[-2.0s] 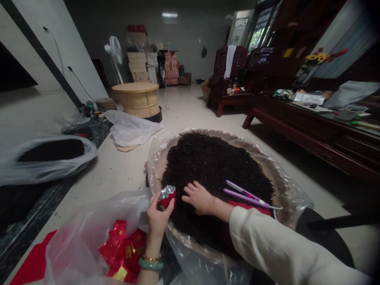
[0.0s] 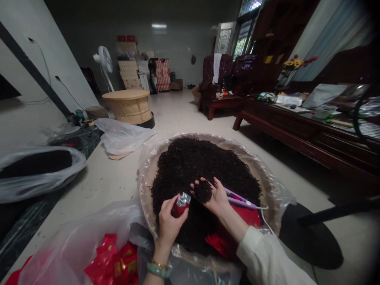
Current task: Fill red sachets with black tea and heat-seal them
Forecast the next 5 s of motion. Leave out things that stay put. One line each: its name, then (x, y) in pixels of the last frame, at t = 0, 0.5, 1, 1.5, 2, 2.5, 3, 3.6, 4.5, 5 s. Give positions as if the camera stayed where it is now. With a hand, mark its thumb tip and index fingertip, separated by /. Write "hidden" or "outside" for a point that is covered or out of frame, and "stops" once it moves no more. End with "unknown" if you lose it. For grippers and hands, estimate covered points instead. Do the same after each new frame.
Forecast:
red foil sachet with gold label: (181, 205) (187, 203) (189, 202) (189, 199) (190, 199) (196, 204) (199, 208) (198, 211) (201, 212) (203, 224)
left hand: (183, 207)/(179, 195) (189, 205)/(186, 193) (192, 204)/(188, 190) (193, 202)/(185, 188) (194, 202)/(185, 186) (197, 213)/(191, 195) (203, 223)/(197, 202) (204, 222)/(202, 209) (209, 228)/(206, 210) (202, 207)/(206, 210)
right hand: (211, 178)/(203, 178) (215, 172)/(205, 177) (210, 171)/(189, 176) (194, 191)/(189, 185) (193, 199)/(186, 190) (198, 189)/(200, 186) (199, 184)/(207, 197) (191, 204)/(201, 210) (190, 196)/(197, 192) (187, 197)/(201, 204)

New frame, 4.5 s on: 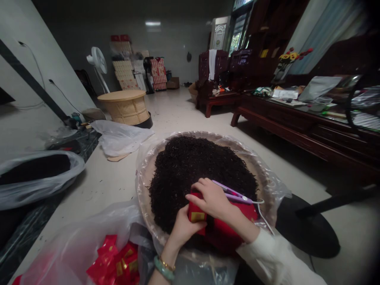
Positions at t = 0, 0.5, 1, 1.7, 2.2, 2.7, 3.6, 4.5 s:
red foil sachet with gold label: (198, 210) (200, 221) (198, 225) (194, 218) (198, 220) (198, 222) (197, 227) (195, 226)
purple heat-sealing iron: (233, 194) (233, 194) (233, 194) (228, 193) (208, 200) (206, 199) (206, 204) (218, 192)
left hand: (206, 224)/(203, 208) (197, 205)/(202, 207) (209, 217)/(204, 210) (204, 210)/(201, 206) (207, 211)/(205, 207) (184, 197)/(203, 204) stops
right hand: (186, 195)/(193, 190) (183, 195)/(198, 202) (181, 203)/(195, 206) (222, 196)/(222, 190) (202, 203)/(200, 196) (199, 201)/(198, 201) (199, 206)/(196, 204) (212, 196)/(210, 189)

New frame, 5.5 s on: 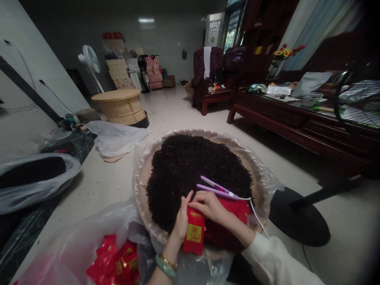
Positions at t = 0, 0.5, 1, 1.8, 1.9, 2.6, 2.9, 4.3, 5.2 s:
red foil sachet with gold label: (194, 230) (195, 232) (131, 242) (130, 266) stops
red foil sachet with gold label: hidden hidden hidden hidden hidden hidden hidden (208, 213) (184, 214)
left hand: (186, 195)/(192, 192) (189, 198)/(207, 206) (202, 209)/(207, 213) (239, 233)/(237, 222) (239, 233)/(237, 222) (238, 233)/(237, 224) (241, 234)/(242, 223) (190, 193)/(194, 195) (177, 198)/(185, 194)
right hand: (186, 202)/(191, 210) (190, 204)/(190, 210) (181, 187)/(171, 185) (214, 189)/(212, 196) (214, 189)/(212, 196) (214, 191)/(213, 198) (215, 191)/(215, 200) (206, 198)/(195, 200) (185, 197)/(176, 190)

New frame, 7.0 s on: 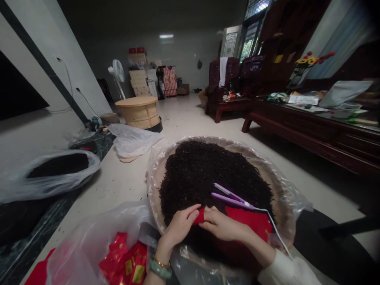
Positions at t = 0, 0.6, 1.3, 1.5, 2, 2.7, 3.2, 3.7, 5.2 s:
red foil sachet with gold label: (199, 216) (198, 214) (193, 213) (193, 213) (191, 224) (185, 223) (183, 222) (181, 220) (198, 209)
purple heat-sealing iron: (233, 198) (233, 198) (233, 198) (233, 198) (233, 198) (229, 190) (235, 191) stops
left hand: (198, 211)/(202, 205) (197, 226)/(195, 199) (184, 221)/(184, 213) (189, 224)/(183, 207) (189, 210)/(199, 217) (177, 203)/(191, 213) (175, 202)/(189, 207) (174, 201)/(187, 208) (196, 191)/(204, 203)
right hand: (198, 223)/(202, 234) (201, 205)/(192, 215) (202, 201)/(191, 211) (200, 205)/(194, 218) (187, 218)/(194, 230) (227, 186)/(224, 184) (186, 208)/(182, 192) (185, 215)/(184, 211) (216, 164)/(199, 177)

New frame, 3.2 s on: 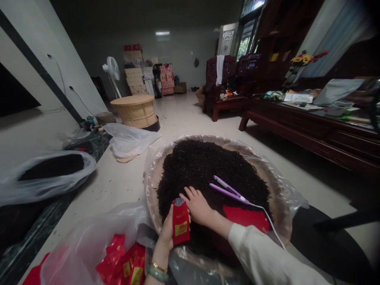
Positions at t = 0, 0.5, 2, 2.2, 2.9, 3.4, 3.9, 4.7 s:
red foil sachet with gold label: (180, 222) (179, 221) (196, 209) (194, 208) (193, 208) (185, 208) (183, 211) (190, 210)
left hand: (173, 202)/(187, 207) (171, 202)/(185, 208) (194, 192)/(202, 203) (193, 191)/(201, 200) (190, 197)/(197, 205) (179, 194)/(189, 201) (177, 198)/(186, 203) (185, 197)/(195, 205)
right hand: (184, 208)/(180, 192) (183, 215)/(182, 211) (213, 164)/(196, 177) (211, 167)/(195, 177) (196, 201)/(190, 186) (204, 210)/(195, 197) (206, 216)/(200, 215) (201, 196)/(197, 191)

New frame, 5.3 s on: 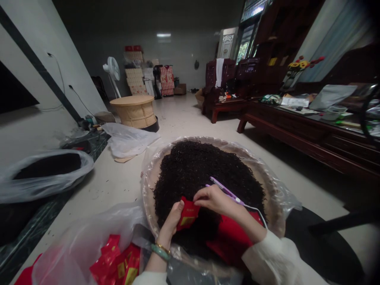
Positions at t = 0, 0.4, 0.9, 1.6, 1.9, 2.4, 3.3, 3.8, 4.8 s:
red foil sachet with gold label: (188, 214) (188, 215) (187, 216) (191, 209) (193, 211) (195, 215) (191, 212) (193, 220) (194, 222)
left hand: (183, 200)/(192, 207) (183, 200)/(192, 204) (180, 204)/(187, 205) (197, 214)/(196, 208) (195, 209)/(197, 206) (191, 205)/(199, 207) (185, 204)/(194, 208) (185, 203)/(200, 210) (196, 214)/(198, 207)
right hand: (193, 203)/(192, 206) (188, 206)/(186, 204) (197, 190)/(195, 185) (193, 200)/(199, 204) (192, 199)/(202, 207) (193, 199)/(197, 203) (201, 180)/(201, 180) (186, 195)/(195, 201) (217, 192)/(218, 185)

